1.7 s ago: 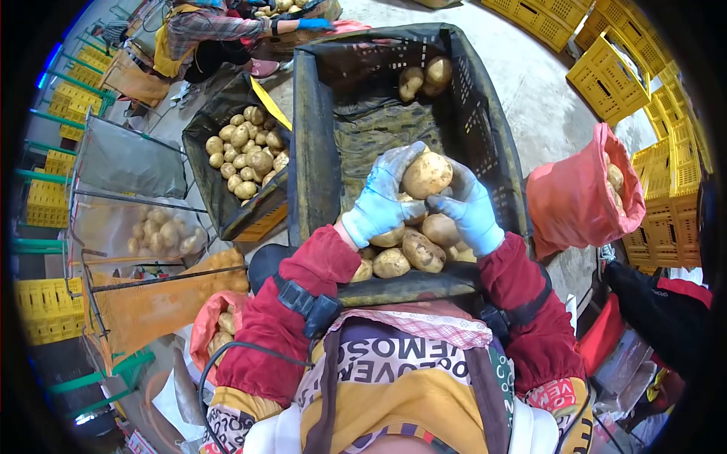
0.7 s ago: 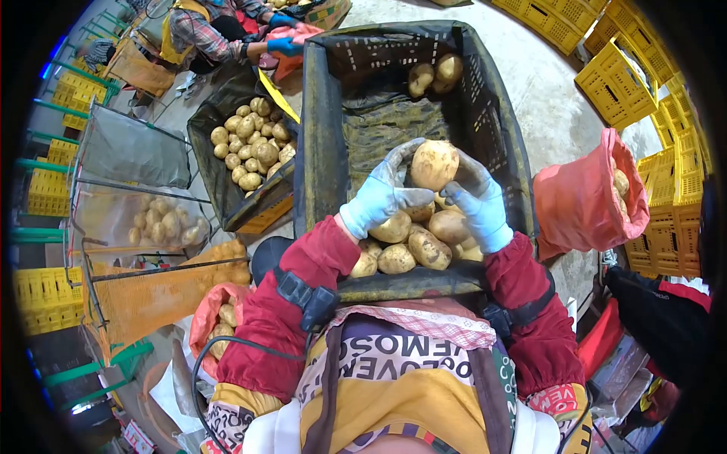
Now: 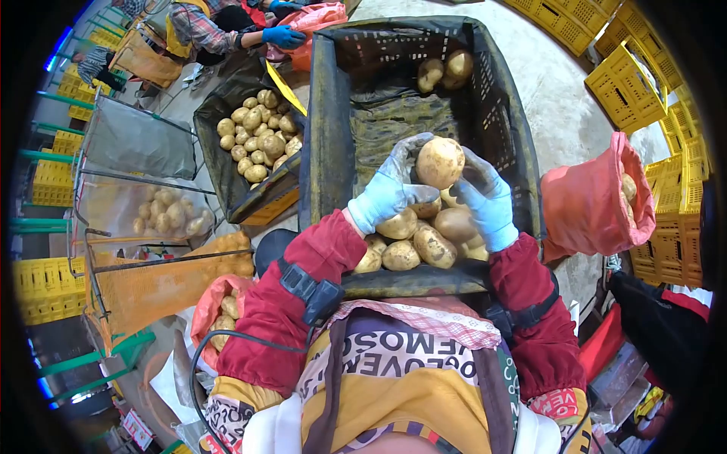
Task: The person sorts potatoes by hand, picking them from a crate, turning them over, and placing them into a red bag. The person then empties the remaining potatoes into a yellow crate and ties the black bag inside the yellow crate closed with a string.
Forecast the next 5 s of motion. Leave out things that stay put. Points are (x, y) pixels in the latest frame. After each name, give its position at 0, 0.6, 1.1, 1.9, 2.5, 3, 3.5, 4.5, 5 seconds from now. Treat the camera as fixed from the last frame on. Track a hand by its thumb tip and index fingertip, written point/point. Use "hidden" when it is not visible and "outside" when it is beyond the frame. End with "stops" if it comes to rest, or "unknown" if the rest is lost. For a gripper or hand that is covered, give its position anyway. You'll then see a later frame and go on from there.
round pale potato: (440, 162) (440, 166) (487, 253) (481, 255) stops
large oblong potato: (429, 75) (429, 75) (429, 75) (416, 87) (449, 152) (445, 157) (325, 162) (409, 136) hidden
smooth oval potato: (459, 65) (459, 65) (459, 65) (459, 65) (459, 65) (459, 65) (459, 65) (459, 65) (429, 71)
left hand: (439, 197)/(430, 137) (432, 200)/(436, 144) (430, 206)/(431, 186) (427, 203)/(425, 184) (447, 187)/(452, 157) (433, 165)/(444, 154) (325, 162)/(350, 126) (415, 117)/(412, 108) (423, 122)/(415, 109)
right hand: (457, 182)/(461, 152) (462, 179)/(462, 155) (473, 243)/(465, 222) (414, 88)/(412, 77) (503, 139)/(463, 133) (487, 160)/(465, 160) (470, 168)/(455, 161) (448, 104)/(447, 94) (430, 81)/(435, 61)

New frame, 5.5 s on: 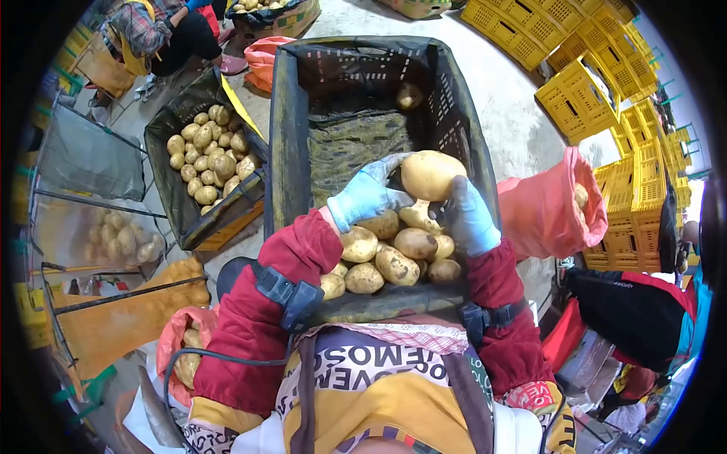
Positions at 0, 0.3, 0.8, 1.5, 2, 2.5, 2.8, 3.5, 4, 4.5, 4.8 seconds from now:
smooth oval potato: (433, 175) (418, 180) (392, 171) hidden hidden hidden hidden hidden hidden hidden hidden
round blemished potato: (409, 98) (409, 98) (409, 98) (403, 100) (403, 159) (409, 224) (403, 232) (316, 221) (109, 311) (150, 382) (193, 366)
left hand: (413, 201)/(419, 157) (405, 193)/(412, 147) (358, 193)/(350, 176) (388, 197)/(379, 182) (375, 177)/(372, 169) (391, 254)/(389, 200) (389, 264)/(381, 200) (345, 251)/(299, 194) (127, 323)/(109, 279) (164, 381)/(140, 368) (206, 368)/(183, 354)
right hand: (449, 189)/(437, 162) (432, 211)/(442, 152) (396, 169)/(399, 153) (395, 103)/(406, 93) (410, 178)/(406, 132) (429, 259)/(422, 177) (411, 274)/(409, 194) (374, 247)/(369, 204) (369, 255)/(361, 235) (366, 257)/(357, 240) (370, 254)/(363, 237)

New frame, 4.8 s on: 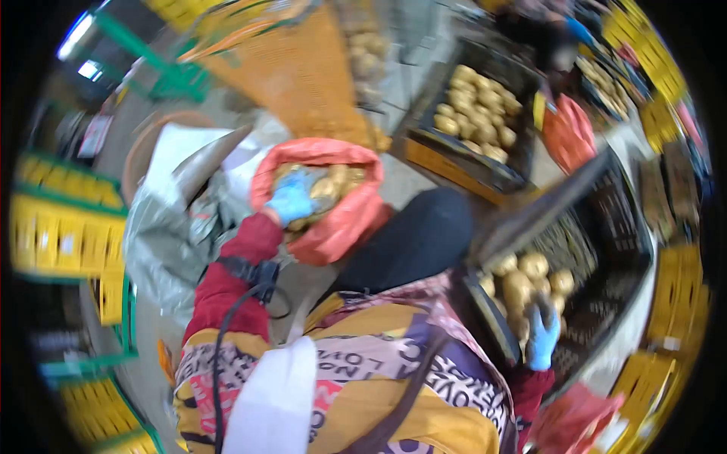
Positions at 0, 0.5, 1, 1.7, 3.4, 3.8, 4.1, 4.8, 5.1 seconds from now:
black-lined crate with a few potatoes: (559, 278) (559, 278) (566, 280) (626, 288) (640, 211) (625, 276) stops
left hand: (328, 205)/(325, 172) (454, 185)/(465, 152) (533, 225)/(533, 208) (625, 233)/(626, 220) (558, 188)/(564, 169) (558, 189)/(565, 170) (540, 216)/(541, 192) (533, 262)/(548, 260) (535, 268)/(535, 265)
right hand: (533, 309)/(538, 295) (583, 356)/(608, 358) (565, 363)/(571, 358) (620, 358)/(624, 353) (612, 200)/(615, 210) (602, 259)/(613, 260) (555, 371)/(556, 369) (545, 291)/(549, 298) (551, 309)/(551, 311)

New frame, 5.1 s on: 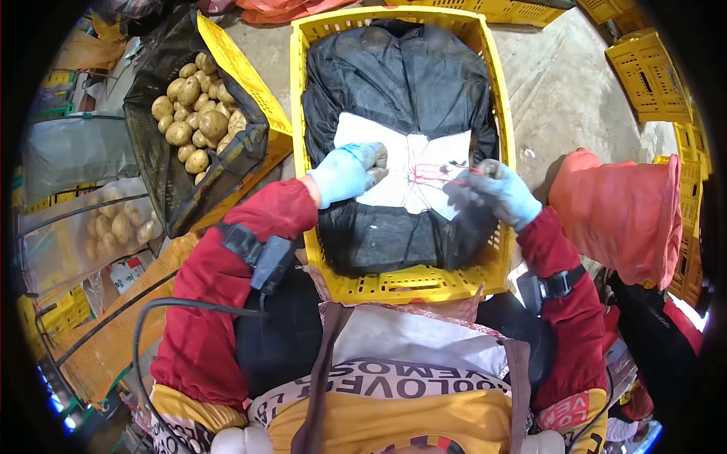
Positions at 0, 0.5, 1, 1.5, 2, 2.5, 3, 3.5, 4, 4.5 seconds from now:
red string: (432, 175) (423, 183) (419, 182) (420, 185) (446, 198) (419, 201) (434, 209) (443, 223) (453, 238) (438, 280)
left hand: (385, 173)/(380, 171) (375, 186)/(380, 174) (410, 286)/(421, 276) (399, 286)/(405, 277) (405, 285)/(398, 278) (361, 202)/(371, 206) (351, 125)/(388, 145) (488, 271)/(475, 275) (447, 219)/(456, 209) (450, 242)/(465, 250)
right hand: (471, 177)/(474, 176) (511, 212)/(511, 203) (471, 237)/(451, 223) (418, 202)/(434, 190) (603, 350)/(578, 347) (631, 131)/(579, 98) (431, 235)/(434, 227) (432, 207)/(424, 185) (542, 261)/(503, 289) (451, 358)/(429, 329)

